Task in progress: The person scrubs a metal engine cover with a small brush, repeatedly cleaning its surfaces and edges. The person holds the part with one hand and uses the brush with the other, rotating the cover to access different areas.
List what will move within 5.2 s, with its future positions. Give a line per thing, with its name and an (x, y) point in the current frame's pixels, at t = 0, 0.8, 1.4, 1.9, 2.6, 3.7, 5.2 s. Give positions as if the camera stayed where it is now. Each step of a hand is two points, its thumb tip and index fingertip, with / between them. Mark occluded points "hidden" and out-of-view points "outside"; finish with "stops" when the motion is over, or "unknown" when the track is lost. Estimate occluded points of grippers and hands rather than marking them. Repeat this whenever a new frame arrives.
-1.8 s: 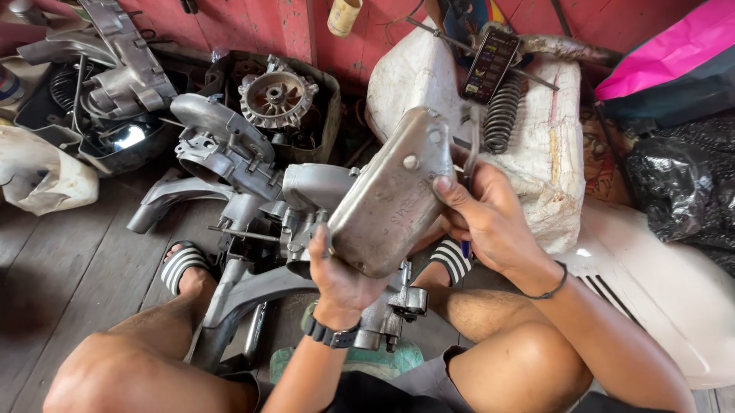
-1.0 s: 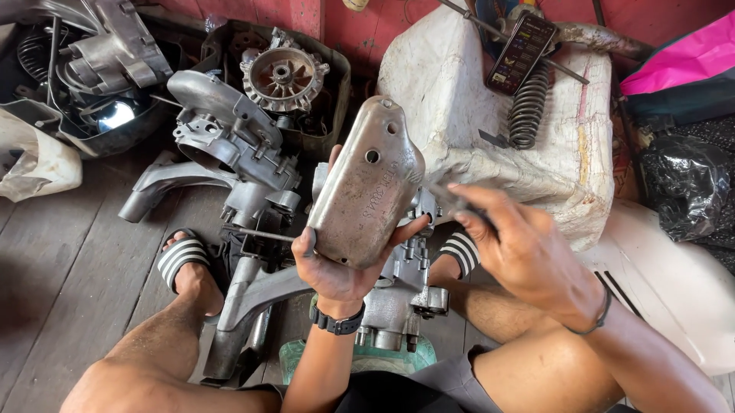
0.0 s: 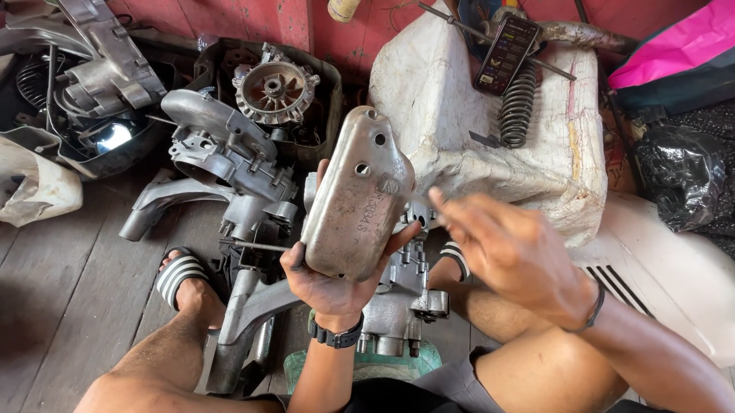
metal engine cover: (358, 197) (358, 196) (364, 199) (371, 200) (357, 193) (392, 210) (416, 227)
small wire brush: (430, 202) (385, 252) (381, 265) (409, 224) (397, 250) (394, 281) (497, 186)
left hand: (302, 247)/(324, 167) (295, 238)/(338, 182) (304, 236)/(334, 169) (315, 248)/(344, 168) (366, 272)/(333, 182) (395, 287)/(374, 199) (409, 295)/(412, 217)
right hand: (452, 225)/(435, 197) (434, 274)/(404, 255) (423, 280)/(396, 262) (446, 258)/(417, 225) (434, 271)/(403, 248) (434, 289)/(413, 272) (512, 173)/(526, 183)

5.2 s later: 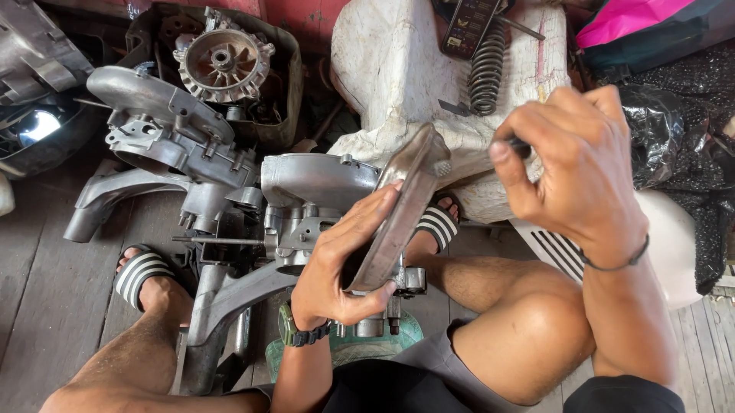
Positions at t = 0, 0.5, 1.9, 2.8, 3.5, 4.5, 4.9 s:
metal engine cover: (399, 209) (409, 213) (426, 224) (425, 228) (421, 222) (387, 204) (376, 192)
small wire brush: (482, 158) (474, 177) (497, 187) (476, 211) (485, 193) (423, 231) (391, 235)
left hand: (395, 281)/(393, 198) (406, 286)/(405, 208) (420, 304)/(415, 216) (417, 308)/(415, 222) (414, 304)/(412, 213) (388, 289)/(366, 189) (371, 282)/(353, 183)
right hand: (498, 143)/(513, 153) (499, 135)/(515, 144) (519, 136)/(548, 169) (485, 174)/(516, 199) (502, 149)/(528, 173) (424, 224)/(443, 209) (411, 246)/(403, 234)

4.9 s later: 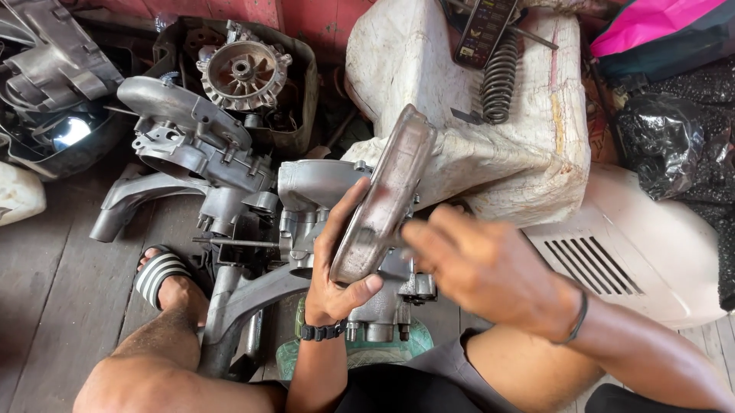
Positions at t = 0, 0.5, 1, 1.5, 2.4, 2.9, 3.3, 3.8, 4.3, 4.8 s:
metal engine cover: (384, 195) (380, 198) (377, 200) (379, 199) (376, 197) (375, 197) (371, 195) (370, 195) (364, 192) (359, 194)
small wire brush: (397, 237) (422, 217) (405, 228) (422, 206) (398, 225) (427, 211) (396, 227) (396, 229) (404, 207) (399, 223)
left hand: (377, 282)/(361, 187) (369, 284)/(359, 189) (361, 281)/(353, 186) (358, 283)/(351, 186) (346, 275)/(347, 180) (342, 271)/(352, 174) (335, 268)/(344, 173) (331, 262)/(345, 170) (326, 260)/(335, 167) (317, 260)/(331, 169)
right hand: (418, 249)/(409, 237) (436, 231)/(427, 207) (421, 248)/(415, 224) (434, 225)/(434, 203) (412, 242)/(411, 219) (442, 230)/(433, 206) (410, 244)/(412, 220) (407, 244)/(410, 230) (415, 227)/(427, 208) (420, 240)/(414, 223)

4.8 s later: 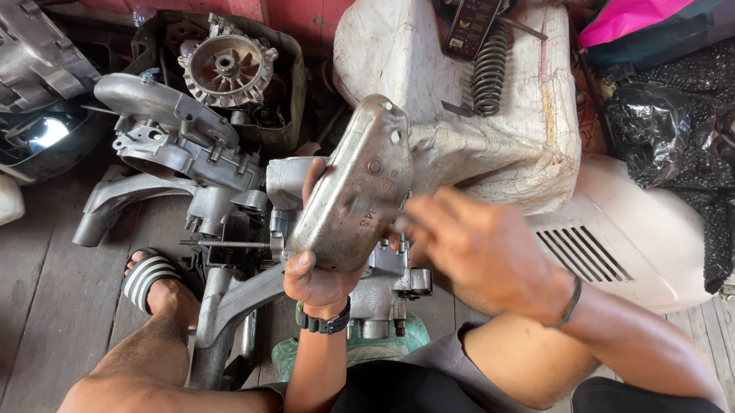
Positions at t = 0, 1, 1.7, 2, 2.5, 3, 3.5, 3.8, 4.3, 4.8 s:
metal engine cover: (354, 186) (349, 178) (348, 181) (346, 179) (331, 175) (330, 176) (344, 176) (354, 176) stops
small wire brush: (395, 216) (396, 198) (363, 249) (363, 248) (384, 200) (368, 240) (374, 255) (385, 249) (396, 226) (401, 194)
left hand: (312, 255)/(323, 161) (295, 230)/(312, 150) (286, 230)/(304, 157) (285, 228)/(303, 155) (273, 236)/(285, 152) (265, 242)/(276, 151) (277, 235)/(287, 151) (287, 231)/(304, 153) (293, 229)/(311, 156) (297, 225)/(313, 153)
right hand: (417, 232)/(410, 215) (411, 219)/(424, 200) (388, 260)/(384, 240) (389, 259)/(384, 239) (405, 222)/(409, 205) (395, 258)/(378, 224) (412, 261)/(393, 244) (421, 258)/(404, 237) (422, 242)/(411, 218) (417, 216)/(415, 187)

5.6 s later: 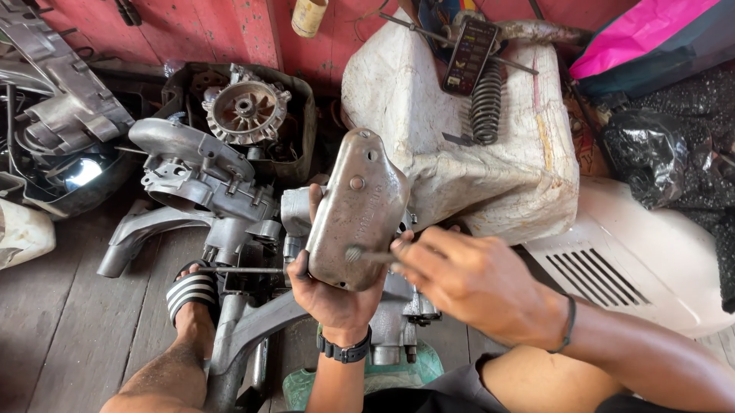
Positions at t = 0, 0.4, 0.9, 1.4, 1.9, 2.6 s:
small wire brush: (384, 257) (374, 266) (408, 211) (405, 233) (449, 166) (420, 179)
left hand: (300, 254)/(316, 189) (299, 255)/(314, 192) (306, 256)/(322, 187) (303, 255)/(323, 190) (302, 260)/(331, 186) (294, 243)/(313, 182)
right hand: (400, 269)/(399, 250) (392, 278)/(391, 255) (420, 219)/(432, 210) (396, 243)/(421, 224) (428, 185)/(463, 157) (430, 186)/(407, 171)

